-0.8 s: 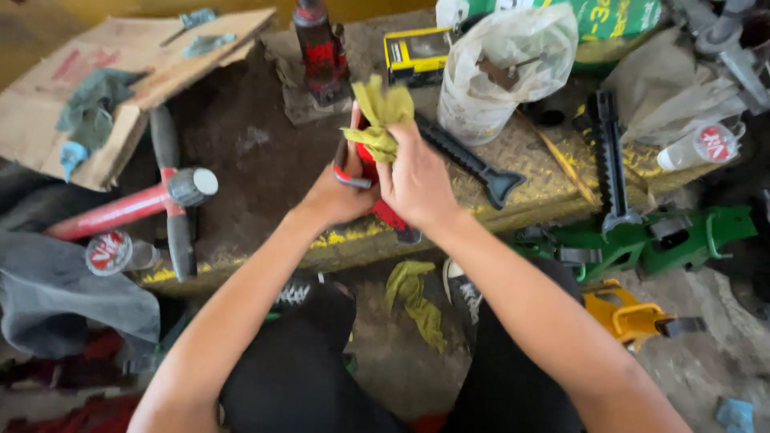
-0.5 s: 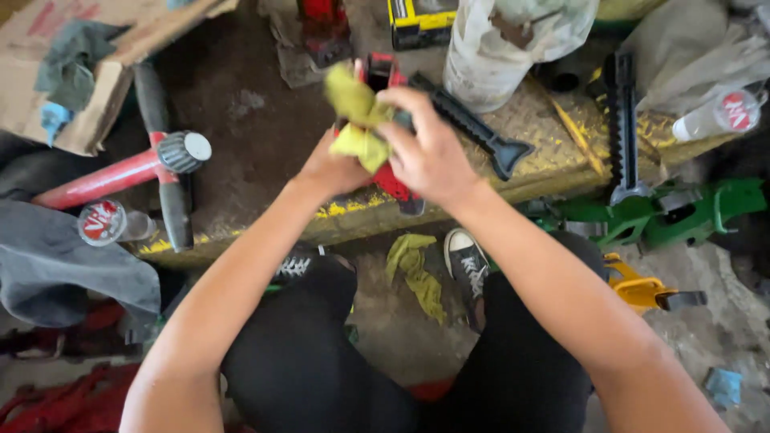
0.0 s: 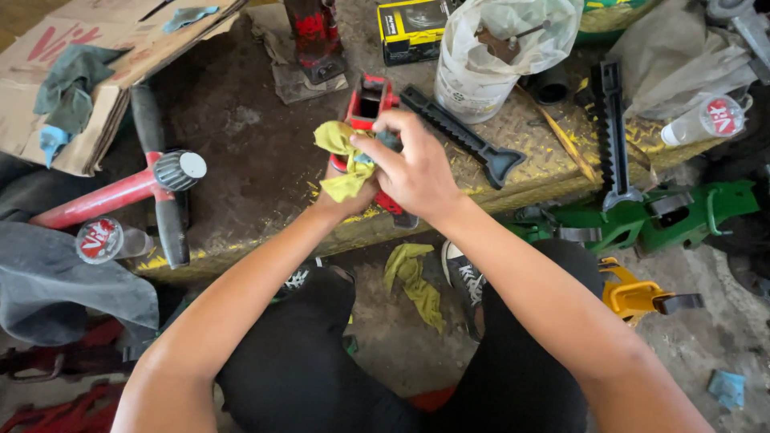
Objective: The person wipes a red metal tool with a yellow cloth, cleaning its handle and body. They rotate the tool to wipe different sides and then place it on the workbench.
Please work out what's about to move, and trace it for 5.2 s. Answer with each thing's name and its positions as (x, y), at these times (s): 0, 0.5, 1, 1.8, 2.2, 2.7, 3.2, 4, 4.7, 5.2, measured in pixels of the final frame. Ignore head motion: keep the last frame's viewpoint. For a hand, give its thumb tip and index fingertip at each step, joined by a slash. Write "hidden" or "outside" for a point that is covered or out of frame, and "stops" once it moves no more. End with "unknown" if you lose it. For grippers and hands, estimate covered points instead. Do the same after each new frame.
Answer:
red metal jack stand: (371, 147) (372, 135) (367, 144) (356, 164) (356, 136) (354, 133) (358, 133) (349, 142) (350, 163) (346, 141)
yellow cloth bunched with blue scrap: (344, 159) (348, 159) (376, 149) (324, 116) (416, 34) (363, 46) (384, 25) (336, 76) (292, 81) (317, 46)
left hand: (383, 160)/(387, 144) (375, 178)/(378, 147) (367, 150)/(366, 118) (341, 127)/(350, 106) (334, 127)/(325, 102) (328, 127)/(315, 98) (331, 129)/(322, 102) (327, 128)/(313, 98) (329, 132)/(320, 104) (314, 129)/(307, 98)
right hand: (378, 158)/(354, 139) (372, 152)/(353, 139) (363, 170)/(366, 128) (342, 118)/(339, 94) (438, 34)/(440, 2) (392, 52)/(376, 57) (403, 22)/(394, 15) (345, 91)/(330, 40) (308, 132)/(300, 118) (312, 9)/(310, 18)

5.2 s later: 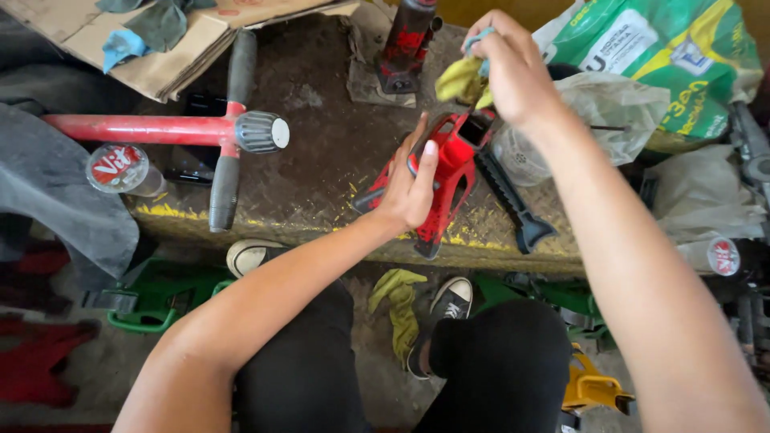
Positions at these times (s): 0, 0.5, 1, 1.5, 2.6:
red metal jack stand: (446, 170) (443, 177) (435, 199) (437, 204) (485, 188)
yellow cloth bunched with blue scrap: (464, 79) (418, 121) (421, 105) (451, 100) (440, 135)
left hand: (431, 148)/(421, 116) (424, 154)/(403, 117) (431, 172)/(438, 160) (437, 163)/(427, 142) (445, 136)/(448, 132)
right hand: (481, 49)/(470, 54) (437, 117)/(443, 132) (413, 166)/(419, 146) (416, 149)/(421, 137) (507, 156)/(531, 132)

